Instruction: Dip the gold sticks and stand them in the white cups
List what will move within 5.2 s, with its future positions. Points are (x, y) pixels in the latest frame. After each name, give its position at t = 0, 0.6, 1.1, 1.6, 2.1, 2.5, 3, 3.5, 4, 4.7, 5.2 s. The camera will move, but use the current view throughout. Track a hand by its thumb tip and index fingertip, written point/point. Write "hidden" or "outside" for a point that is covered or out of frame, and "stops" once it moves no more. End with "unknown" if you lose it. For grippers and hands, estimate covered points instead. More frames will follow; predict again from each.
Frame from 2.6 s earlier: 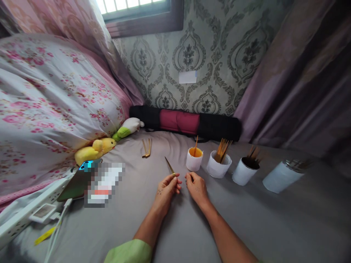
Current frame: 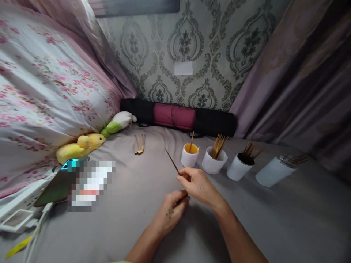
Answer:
slim gold spoon-like stick: (175, 167) (171, 170) (186, 170) (189, 169) (192, 169) (195, 175) (201, 175) (207, 171) (226, 157) (240, 152) (234, 152)
left hand: (189, 199)/(191, 206) (190, 197)/(190, 205) (187, 194)/(191, 193) (184, 192)/(187, 185) (184, 192)/(187, 186) (187, 195)/(190, 189) (188, 196)/(191, 191) (187, 194)/(190, 191) (183, 191)/(186, 188) (181, 190)/(184, 186) (179, 188)/(183, 184)
right hand: (181, 177)/(178, 177) (182, 180)/(177, 182) (188, 171)/(187, 178) (190, 168)/(188, 174) (193, 167)/(191, 172) (205, 157)/(200, 161) (218, 153)/(211, 154) (228, 151)/(222, 154) (262, 148)/(252, 150) (284, 151)/(272, 151) (266, 144)/(258, 145)

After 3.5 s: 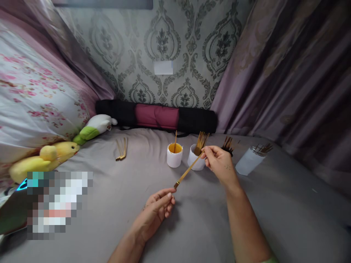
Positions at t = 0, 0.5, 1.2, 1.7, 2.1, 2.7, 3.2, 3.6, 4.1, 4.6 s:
slim gold spoon-like stick: (189, 169) (206, 153) (219, 147) (213, 147) (212, 147) (211, 148) stops
left hand: (171, 194)/(175, 190) (168, 192)/(171, 188) (165, 191)/(169, 187) stops
right hand: (207, 147)/(202, 151) (235, 141)/(228, 143) (252, 142)/(244, 143) (238, 138)/(232, 138) (230, 135)/(225, 136) (220, 134)/(216, 137) (216, 136)/(212, 139) stops

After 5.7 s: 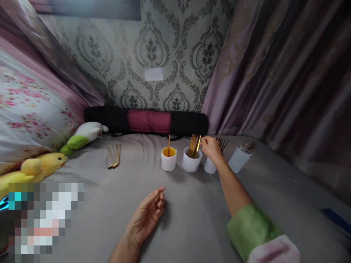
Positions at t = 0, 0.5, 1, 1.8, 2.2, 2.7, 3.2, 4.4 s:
left hand: (160, 194)/(163, 189) (159, 194)/(163, 188) (158, 193)/(163, 188) (157, 192)/(161, 189) (155, 188)/(158, 186) (135, 172)/(135, 172) (117, 163)/(117, 164) (115, 163)/(117, 162)
right hand: (203, 140)/(199, 141) (204, 139)/(200, 141) (198, 140)/(195, 143) (168, 169)/(167, 175) (166, 176)/(166, 181) stops

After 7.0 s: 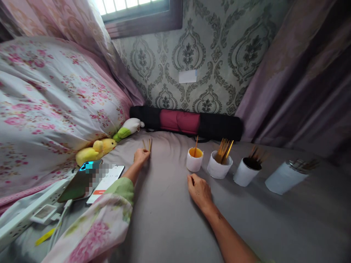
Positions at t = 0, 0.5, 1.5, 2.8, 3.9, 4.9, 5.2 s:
slim gold spoon-like stick: (150, 148) (154, 150) (162, 165) (182, 171) (189, 180) stops
left hand: (149, 153)/(150, 153) (156, 154)/(155, 154) (167, 173)/(168, 169) (183, 196)/(187, 188) (190, 203)/(194, 199) (186, 202)/(188, 196) (185, 201)/(187, 194)
right hand: (190, 177)/(190, 182) (190, 177)/(190, 182) (189, 177)/(189, 182) (189, 170)/(185, 175) (186, 174)/(187, 178) stops

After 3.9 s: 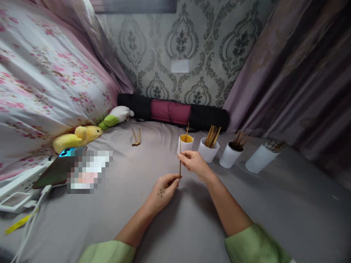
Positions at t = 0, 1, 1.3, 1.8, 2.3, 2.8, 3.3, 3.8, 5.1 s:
slim gold spoon-like stick: (180, 159) (181, 158) (181, 158) (183, 160) (187, 161) (188, 160) (187, 159) (195, 141) (190, 132)
left hand: (181, 180)/(185, 177) (177, 179)/(179, 175) (176, 179)/(179, 174) (178, 181)/(179, 174) (180, 183)/(180, 177) (179, 182)/(180, 177) (177, 179)/(178, 177) (169, 170)/(172, 170) (168, 169)/(171, 169)
right hand: (178, 154)/(178, 159) (181, 154)/(179, 159) (181, 155)/(180, 159) (185, 154)/(185, 160) (196, 142)/(193, 145) (200, 136)/(198, 140) (199, 134)/(198, 138) (210, 117)/(208, 123) (195, 117)/(193, 121)

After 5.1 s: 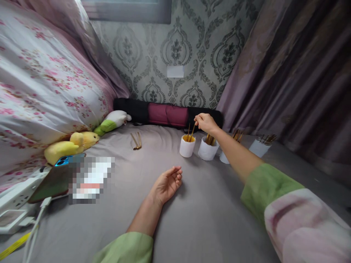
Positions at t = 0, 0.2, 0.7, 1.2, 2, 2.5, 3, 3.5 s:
right hand: (197, 117)/(195, 122) (195, 120)/(193, 124) (194, 123)/(192, 127) (194, 124)/(191, 128) (196, 127)/(193, 130) (189, 137)/(186, 142) (183, 157)/(181, 162) (184, 160)/(181, 164)

